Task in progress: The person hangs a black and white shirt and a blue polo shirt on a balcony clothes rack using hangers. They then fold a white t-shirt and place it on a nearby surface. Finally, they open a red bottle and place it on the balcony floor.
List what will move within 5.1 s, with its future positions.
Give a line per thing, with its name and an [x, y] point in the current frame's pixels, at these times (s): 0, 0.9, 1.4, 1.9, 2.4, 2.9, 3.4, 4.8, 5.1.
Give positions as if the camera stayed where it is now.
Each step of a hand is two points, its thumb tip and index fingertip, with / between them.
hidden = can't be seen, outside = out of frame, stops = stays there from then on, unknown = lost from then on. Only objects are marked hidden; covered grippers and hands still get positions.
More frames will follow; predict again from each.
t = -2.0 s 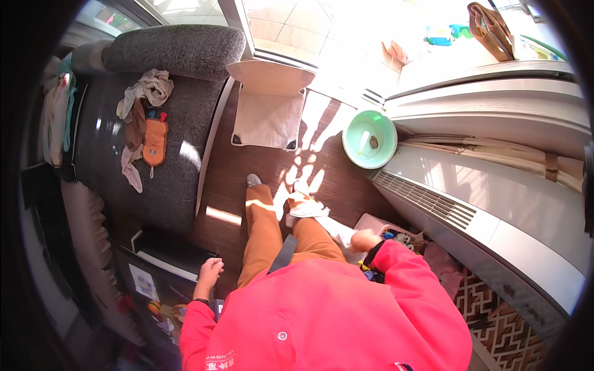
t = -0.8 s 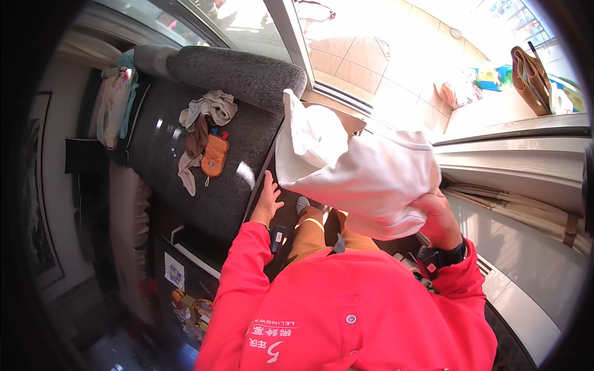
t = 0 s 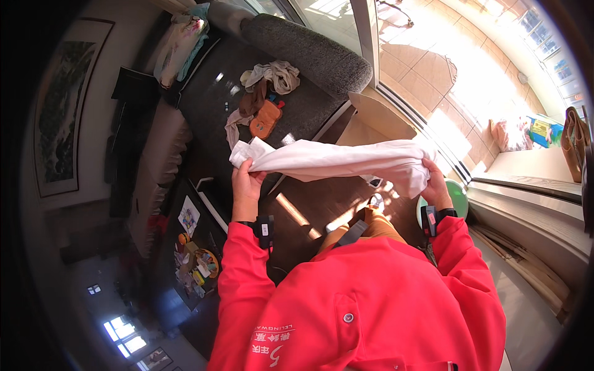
white garment: [334, 160] [229, 210] [226, 215] [235, 205] [258, 186] [284, 123] [289, 60] [289, 60] hidden
left hand: [247, 159]/[248, 153] [150, 250]/[153, 238] [151, 244]/[155, 232] [160, 231]/[165, 222] [191, 210]/[196, 205] [217, 160]/[222, 159] [241, 133]/[245, 136] [318, 38]/[317, 44] [339, 12]/[337, 17]
right hand: [423, 160]/[412, 155] [286, 165]/[282, 160] [273, 161]/[272, 166] [282, 156]/[280, 164] [307, 150]/[309, 155] [321, 65]/[328, 65] [373, 174]/[378, 175] [421, 73]/[423, 79] [420, 47]/[422, 53]

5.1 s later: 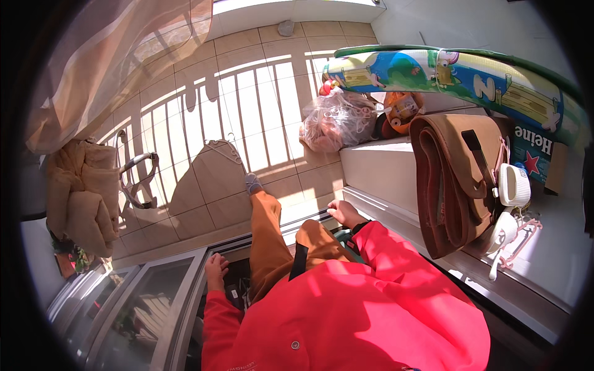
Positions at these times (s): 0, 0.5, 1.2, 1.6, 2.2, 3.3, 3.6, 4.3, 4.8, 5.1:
white plastic hanger: [223, 150] [223, 150] [223, 150] [212, 148] [217, 146] [228, 122] [229, 133] [212, 140] [188, 161] [181, 165]
pink plastic hanger: hidden [346, 113] [339, 115] [326, 114] [311, 122] [234, 150] [235, 166] [224, 172] [197, 180] [182, 185]
red bottle: [327, 89] [327, 89] [327, 89] [327, 89] [327, 89] [327, 89] [327, 89] [271, 117] [253, 132] [232, 151]
gold bottle cap: hidden [324, 96] [324, 96] [324, 96] [324, 96] [324, 96] [324, 96] [286, 118] [276, 128] [258, 141]
left hand: [217, 253]/[219, 253] [191, 186]/[191, 188] [210, 172]/[206, 178] [213, 168]/[213, 172] [221, 170]/[217, 174] [236, 152]/[235, 148] [233, 161]/[232, 159] [220, 157]/[221, 160] [203, 176]/[193, 170] [203, 158]/[207, 159]
right hand: [328, 210]/[330, 206] [333, 156]/[335, 152] [334, 129]/[338, 115] [330, 129]/[332, 128] [315, 134]/[314, 133] [228, 141]/[227, 147] [267, 106]/[269, 107] [275, 114]/[275, 108] [259, 127]/[263, 122] [240, 140]/[243, 138]

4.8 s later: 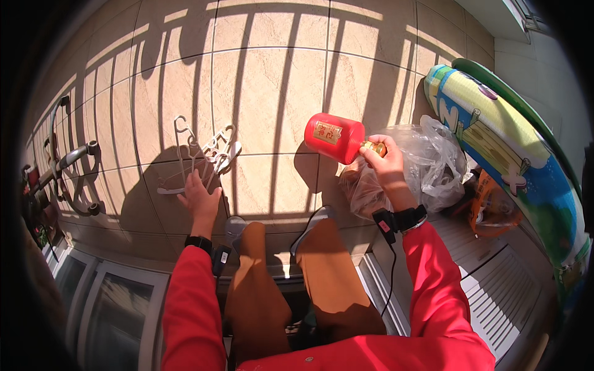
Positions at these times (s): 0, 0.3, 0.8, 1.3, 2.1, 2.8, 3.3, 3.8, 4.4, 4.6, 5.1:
white plastic hanger: [190, 158] [195, 142] stops
pink plastic hanger: [202, 169] [197, 147] stops
red bottle: [334, 137] [291, 171] [240, 110] [222, 106] [208, 97] [182, 113] [161, 120] [118, 119] [107, 131] [100, 134] [93, 138]
gold bottle cap: [377, 149] [347, 174] [271, 98] [218, 104] [200, 104] [203, 102] [187, 134] [203, 121] [199, 123] stops
left hand: [215, 186]/[198, 171] [225, 173]/[232, 164] [202, 99]/[222, 96] [187, 97]/[214, 92] [156, 107]/[183, 95] [137, 125]/[156, 114] [116, 131]/[133, 114] [95, 128]/[85, 122] [94, 138]/[76, 134] [83, 144]/[71, 137] [77, 147]/[63, 142]
right hand: [363, 149]/[370, 140] [329, 178]/[331, 169] [249, 104]/[271, 92] [209, 115]/[205, 97] [188, 132]/[177, 90] [198, 122]/[179, 96] [187, 156]/[170, 131] [195, 141]/[186, 113] [189, 143]/[182, 116] stops

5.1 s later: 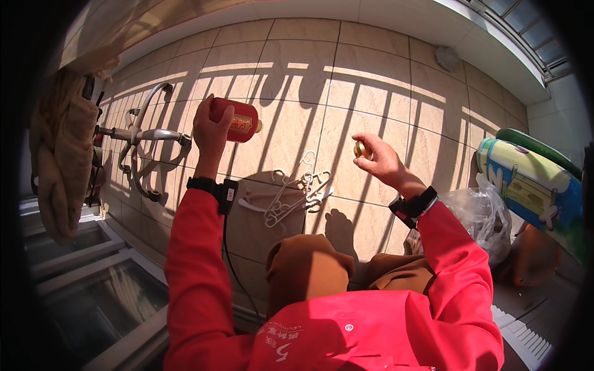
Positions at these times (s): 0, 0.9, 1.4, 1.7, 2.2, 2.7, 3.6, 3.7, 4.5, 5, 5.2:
red bottle: [235, 121] [258, 147] [260, 153] [260, 157] [264, 159] [263, 160] stops
gold bottle cap: [361, 149] [318, 144] [291, 151] [290, 153] [281, 154] [278, 155] [274, 156] [275, 157] [268, 156] [273, 156] [280, 161]
left hand: [230, 110]/[214, 95] [228, 130]/[242, 130] [232, 140]/[247, 138] [231, 143]/[246, 141] [237, 149]/[251, 148] [236, 150]/[252, 149] [235, 151]/[251, 150] [234, 152]/[251, 150] [234, 153]/[250, 152] [237, 152]/[252, 153] [239, 152]/[252, 152]
right hand: [356, 160]/[355, 138] [315, 159]/[317, 134] [293, 167]/[295, 137] [287, 154]/[298, 152] [284, 156]/[291, 156] [289, 166]/[285, 144] [281, 146]/[287, 150] [280, 147]/[287, 150] [279, 166]/[273, 140] [278, 168]/[282, 143] [282, 155]/[292, 151]

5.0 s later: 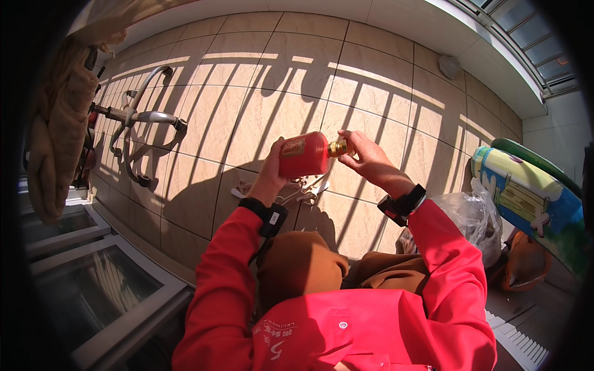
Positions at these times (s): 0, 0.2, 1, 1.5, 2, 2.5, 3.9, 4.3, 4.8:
white plastic hanger: [289, 192] [289, 192] [289, 192] [289, 192] [290, 161] [338, 92] hidden hidden hidden
pink plastic hanger: [301, 193] [301, 193] [301, 193] [301, 193] [276, 175] [305, 126] [254, 173] [173, 160] [139, 180]
red bottle: [304, 155] [308, 155] [398, 150] [449, 174] [395, 179] stops
gold bottle cap: [343, 147] [346, 152] [409, 145] [466, 171] [409, 178] stops
left hand: [280, 139]/[296, 142] [284, 139]/[297, 141] [260, 161]/[253, 159] [272, 210]/[264, 180] [266, 193]/[261, 188] [310, 147]/[311, 136] unknown
right hand: [340, 160]/[344, 135] [344, 147]/[348, 144] [407, 149]/[412, 138] [459, 166]/[468, 160] [359, 182]/[363, 176] [338, 170]/[340, 176] unknown

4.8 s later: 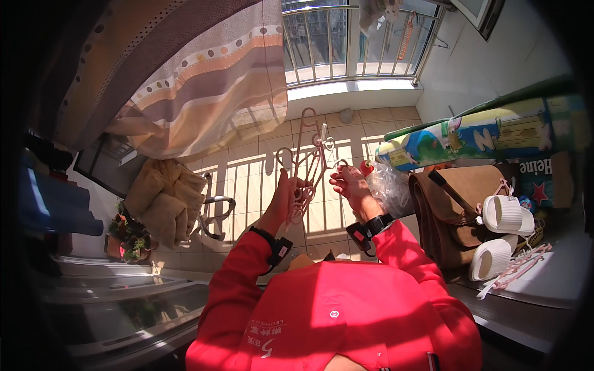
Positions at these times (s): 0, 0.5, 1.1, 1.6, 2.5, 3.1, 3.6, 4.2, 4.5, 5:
white plastic hanger: [302, 174] [257, 182] [211, 197] [214, 201] [216, 209] [203, 210] [192, 215] [193, 221] [192, 219] [188, 224]
pink plastic hanger: [314, 162] [274, 160] [235, 180] [226, 185] [234, 236] [234, 240] [213, 246] [199, 243] [199, 244] [195, 246]
left hand: [294, 173]/[307, 184] [263, 183]/[271, 188] [215, 198]/[224, 203] [217, 203]/[225, 208] [220, 211]/[225, 215] [203, 206]/[209, 211] [194, 219]/[201, 222] [194, 219]/[201, 224] [192, 216]/[200, 219] [188, 220]/[195, 226]
right hand: [343, 166]/[338, 169] [302, 151]/[297, 152] [254, 174]/[252, 176] [241, 176]/[237, 178] [233, 202]/[231, 197] [238, 212]/[236, 209] [215, 223]/[208, 220] [204, 229]/[196, 228] [206, 230]/[196, 228] [205, 232]/[191, 232]

